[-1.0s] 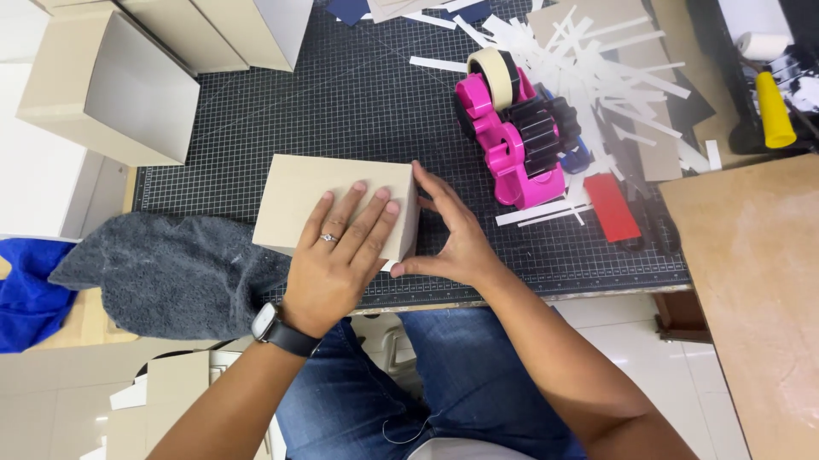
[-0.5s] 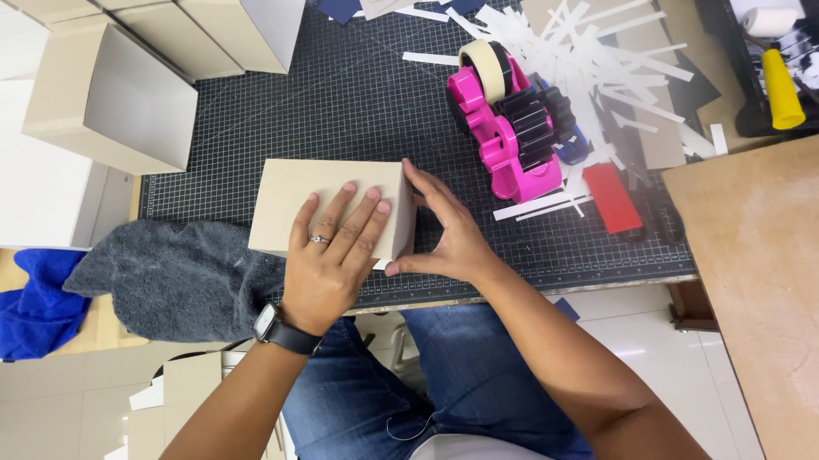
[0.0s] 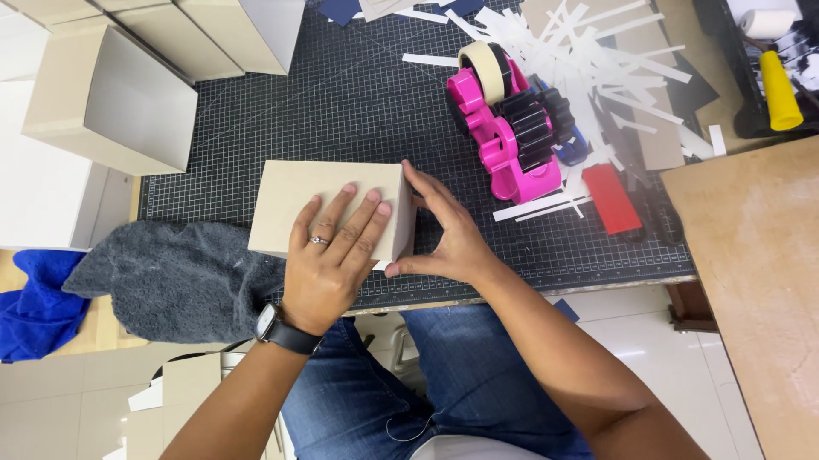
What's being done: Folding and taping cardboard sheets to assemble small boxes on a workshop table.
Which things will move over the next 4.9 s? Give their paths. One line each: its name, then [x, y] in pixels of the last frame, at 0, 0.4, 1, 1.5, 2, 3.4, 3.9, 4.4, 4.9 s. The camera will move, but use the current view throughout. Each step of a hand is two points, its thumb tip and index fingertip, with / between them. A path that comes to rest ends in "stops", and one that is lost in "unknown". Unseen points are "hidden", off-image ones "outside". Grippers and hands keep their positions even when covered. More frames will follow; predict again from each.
beige cardboard box: [331, 211] [329, 212] [328, 212] [325, 211] [326, 211] [320, 216] stops
piece of masking tape: hidden hidden hidden hidden hidden hidden hidden [524, 117] [414, 231]
black cutter wheel of the pink tape dispenser: [534, 128] [534, 128] [534, 128] [534, 128] [534, 128] [526, 131] [533, 133] [511, 138] [511, 138]
left hand: [390, 252]/[391, 206] [392, 260]/[391, 209] [378, 244]/[388, 213] [377, 242]/[387, 216] [381, 245]/[388, 216] [382, 249]/[383, 216] [381, 248]/[383, 218] [377, 244]/[384, 217] [372, 237]/[378, 225]
right hand: [387, 277]/[406, 165] [386, 275]/[406, 168] [386, 277]/[409, 164] [388, 276]/[407, 172] [388, 277]/[406, 173] [557, 49]/[538, 80] [533, 88]/[549, 101] [529, 108]/[541, 107] [439, 239]/[430, 232]

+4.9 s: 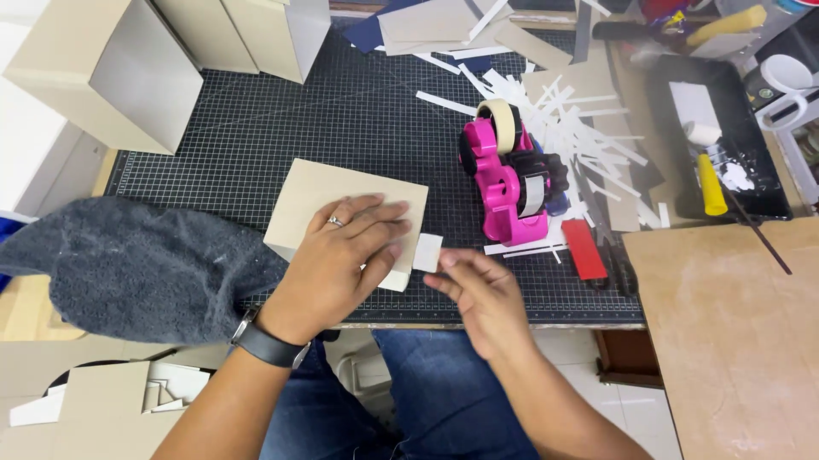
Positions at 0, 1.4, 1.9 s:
piece of masking tape: [427, 252] [416, 256] [413, 263]
left hand: [404, 249]/[407, 239] [416, 228]/[408, 224] [403, 270]/[421, 230]
right hand: [451, 262]/[442, 255] [432, 259]/[425, 254] [418, 261]/[420, 264]

